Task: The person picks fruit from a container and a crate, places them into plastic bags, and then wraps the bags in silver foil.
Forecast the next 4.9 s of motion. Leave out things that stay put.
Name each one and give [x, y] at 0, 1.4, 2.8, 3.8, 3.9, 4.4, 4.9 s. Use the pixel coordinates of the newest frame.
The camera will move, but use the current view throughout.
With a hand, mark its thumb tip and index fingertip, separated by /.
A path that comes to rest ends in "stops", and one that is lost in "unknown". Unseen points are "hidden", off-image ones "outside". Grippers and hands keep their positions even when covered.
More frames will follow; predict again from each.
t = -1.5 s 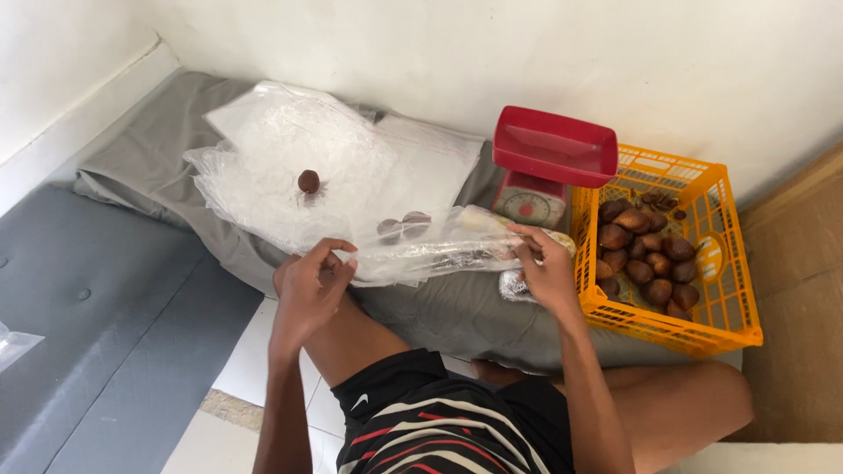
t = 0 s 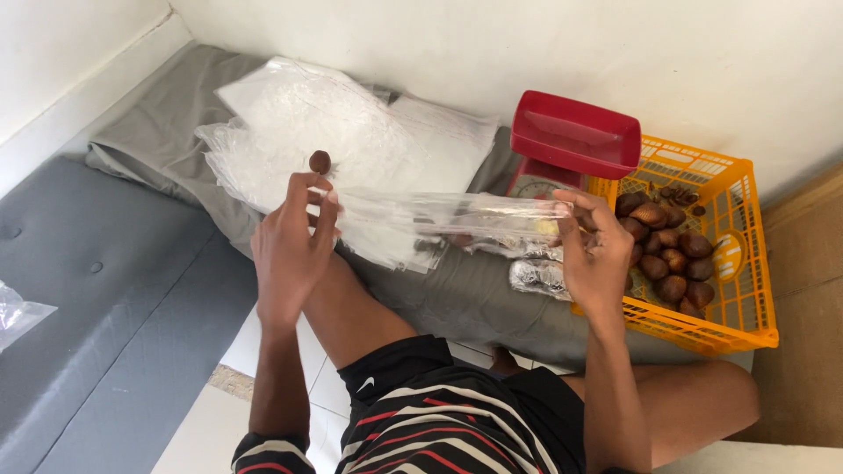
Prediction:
clear plastic wrapping sheet: [445, 220] [424, 164] [418, 290] [412, 274] [411, 274] [410, 274] [410, 281]
brown snake fruit: [390, 211] [390, 211] [390, 211] [390, 211] [390, 211] [366, 170] [368, 191]
brown snake fruit: [415, 209] [415, 209] [415, 209] [415, 209] [415, 209] [376, 158] [380, 188]
left hand: [330, 195]/[329, 190] [293, 88]/[311, 92] [357, 267]/[340, 278] [389, 233]/[389, 212] [390, 229]/[388, 211] [389, 226]/[388, 198] [385, 228]/[385, 196]
right hand: [567, 210]/[557, 190] [544, 118]/[531, 105] [473, 249]/[481, 248] [427, 223]/[426, 216] [425, 220]/[426, 215] [428, 212]/[423, 181] [426, 213]/[419, 192]

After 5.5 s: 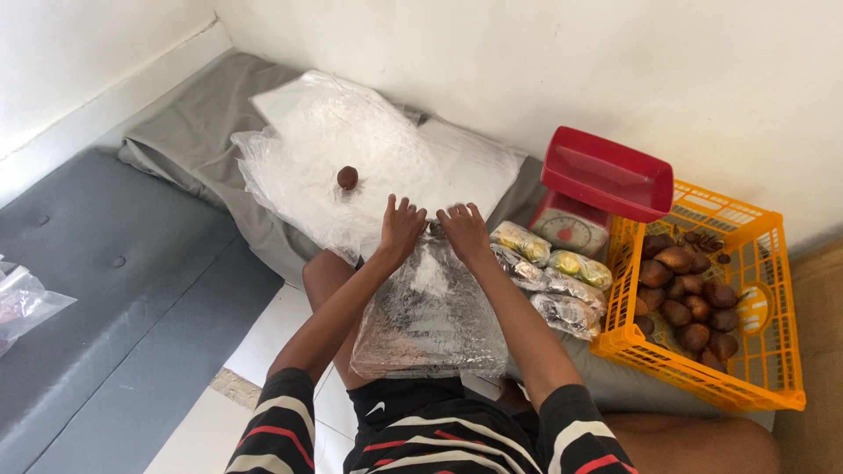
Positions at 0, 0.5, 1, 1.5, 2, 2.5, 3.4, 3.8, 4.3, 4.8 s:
brown snake fruit: hidden hidden [418, 237] [418, 245] [424, 242] [422, 245] [423, 249] [428, 251] [430, 258] [421, 262]
brown snake fruit: hidden hidden [439, 241] [446, 248] [447, 246] [447, 247] [449, 253] [452, 257] hidden hidden
left hand: [420, 227]/[417, 222] [413, 229]/[412, 217] [409, 231]/[412, 227] [395, 246]/[410, 233] [411, 250]/[417, 235] [410, 249]/[428, 233] [409, 257]/[431, 236] [410, 259]/[429, 238] [434, 252]/[435, 244] [421, 263]/[431, 246]
right hand: [451, 232]/[443, 217] [451, 235]/[444, 222] [451, 249]/[446, 232] [464, 255]/[459, 236] [458, 255]/[459, 244] [458, 256]/[459, 237] [458, 253]/[457, 237] [464, 254]/[462, 246] [466, 262]/[462, 259] [459, 274]/[461, 274]

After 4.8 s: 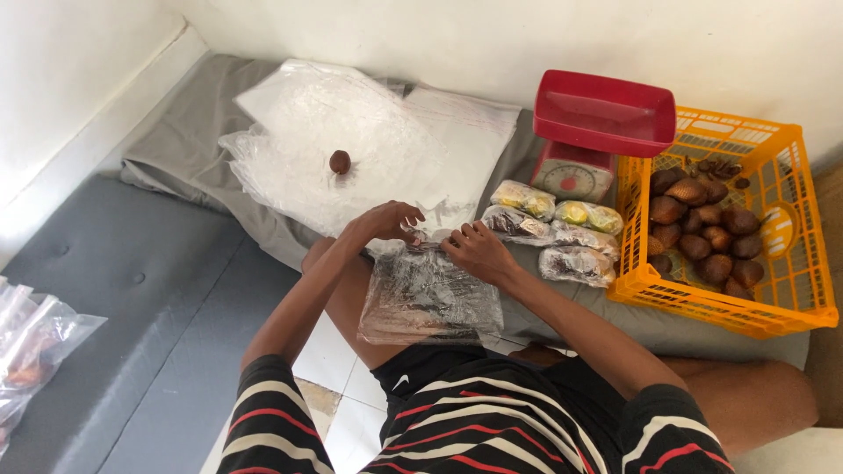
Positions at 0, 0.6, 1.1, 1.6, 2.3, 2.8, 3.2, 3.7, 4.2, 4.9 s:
clear plastic wrapping sheet: [429, 292] [426, 293] [425, 290] [428, 288] [431, 285] [427, 287] [418, 286] [426, 274] stops
left hand: [416, 241]/[424, 222] [415, 254]/[418, 233] [412, 256]/[412, 235] [411, 261]/[411, 237] [411, 264]/[414, 237] [411, 262]/[413, 236] [412, 259]/[415, 234] [427, 249]/[431, 220] [418, 246]/[425, 220] [417, 244]/[432, 228]
right hand: [451, 246]/[453, 246] [459, 250]/[455, 234] [462, 255]/[463, 246] [488, 261]/[482, 256] [485, 265]/[489, 255] [455, 254]/[449, 234] [458, 261]/[455, 242] [468, 252]/[467, 233] [471, 252]/[471, 234] [472, 252]/[468, 248]

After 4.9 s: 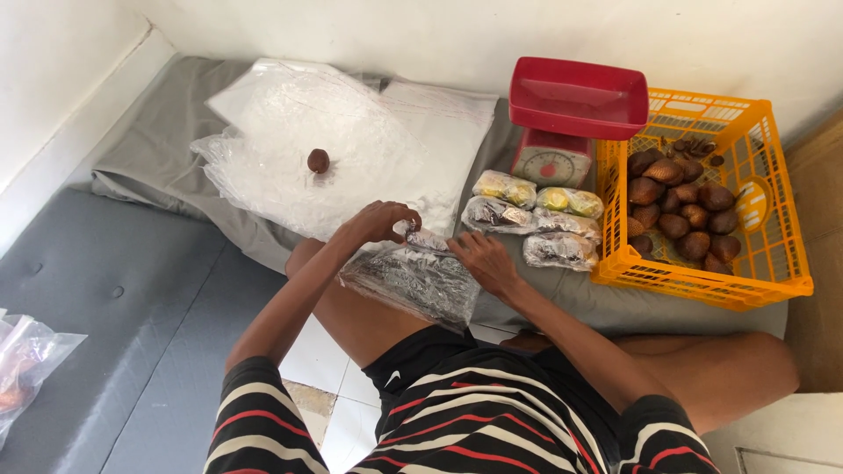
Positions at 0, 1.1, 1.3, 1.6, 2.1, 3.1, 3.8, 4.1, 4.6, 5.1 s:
clear plastic wrapping sheet: [415, 273] [421, 273] [419, 274] [419, 267] [425, 264] [417, 249] [416, 252] [422, 256] stops
left hand: [404, 245]/[417, 227] [399, 254]/[421, 226] [397, 254]/[412, 235] [397, 249]/[409, 228] [399, 247]/[411, 220] [389, 240]/[409, 212] [404, 237]/[417, 219] [401, 240]/[416, 223] [398, 248]/[422, 220] [396, 251]/[424, 220]
right hand: [458, 249]/[454, 245] [446, 273]/[457, 253] [447, 274]/[459, 252] [451, 263]/[459, 239] [454, 250]/[456, 228] [454, 244]/[447, 223] [458, 242]/[445, 223] [449, 251]/[439, 224] [437, 243]/[440, 241] [434, 251]/[439, 238]

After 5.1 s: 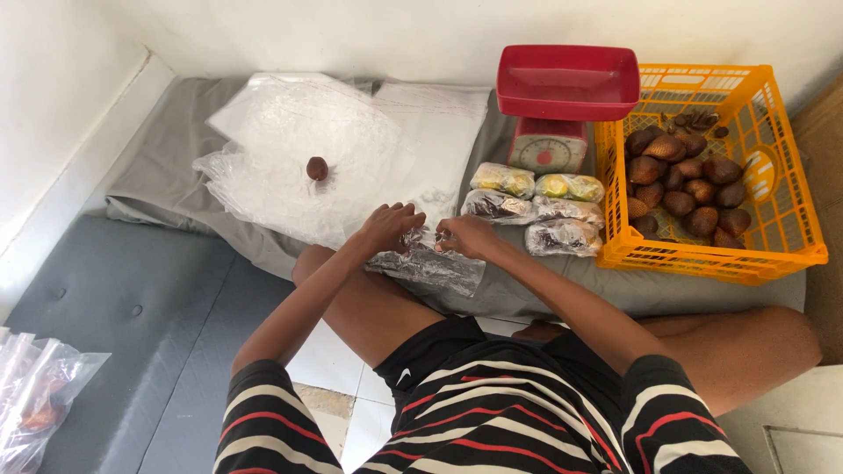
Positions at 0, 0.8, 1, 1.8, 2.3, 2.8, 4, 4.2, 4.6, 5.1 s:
clear plastic wrapping sheet: [425, 259] [422, 258] [422, 259] [427, 255] [457, 275] [484, 296] [497, 303] [493, 296] [482, 285] [492, 307]
left hand: [401, 252]/[425, 219] [400, 259]/[414, 234] [400, 264]/[411, 239] [406, 267]/[411, 236] [428, 288]/[434, 253] [452, 301]/[468, 256] [452, 319]/[459, 272] [433, 324]/[450, 262] [401, 318]/[444, 246] [424, 272]/[429, 259]
right hand: [437, 249]/[442, 236] [437, 261]/[437, 238] [438, 264]/[440, 244] [454, 271]/[451, 250] [483, 287]/[488, 268] [501, 321]/[506, 280] [525, 332]/[534, 301] [516, 331]/[534, 294] [504, 318]/[529, 286] [546, 394]/[543, 304]

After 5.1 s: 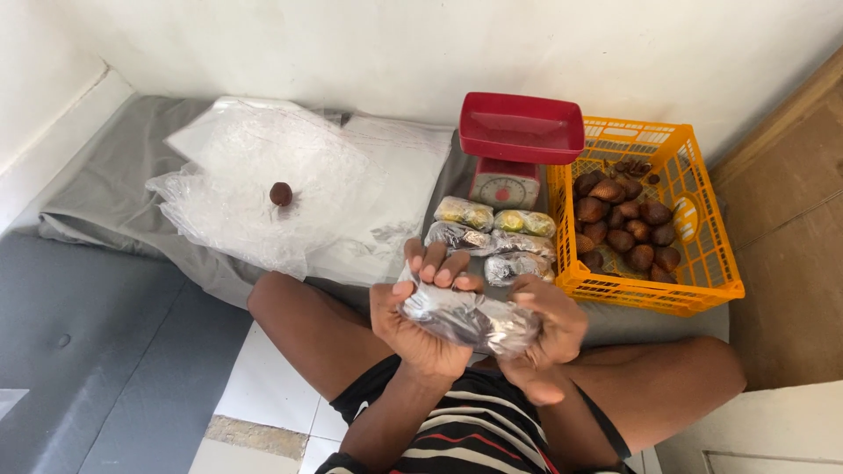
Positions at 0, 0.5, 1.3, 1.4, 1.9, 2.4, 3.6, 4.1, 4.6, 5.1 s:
clear plastic wrapping sheet: [469, 317] [483, 289] [517, 215] [518, 217] [526, 222] [454, 252] stops
left hand: [407, 285]/[410, 274] [413, 257]/[422, 242] [476, 222]/[485, 202] [497, 223]/[493, 202] [493, 231]/[494, 218] [428, 249]/[435, 254] [445, 257]/[424, 254] [443, 253]/[425, 247] [444, 254]/[426, 249] [431, 256]/[424, 244]
right hand: [518, 397]/[514, 315] [534, 356]/[560, 319] [553, 206]/[559, 184] [564, 207]/[553, 187] [559, 209]/[549, 199] [484, 245]/[475, 250] [469, 257]/[461, 270] [468, 254]/[462, 270] [462, 278]/[459, 278] [477, 277]/[478, 256]

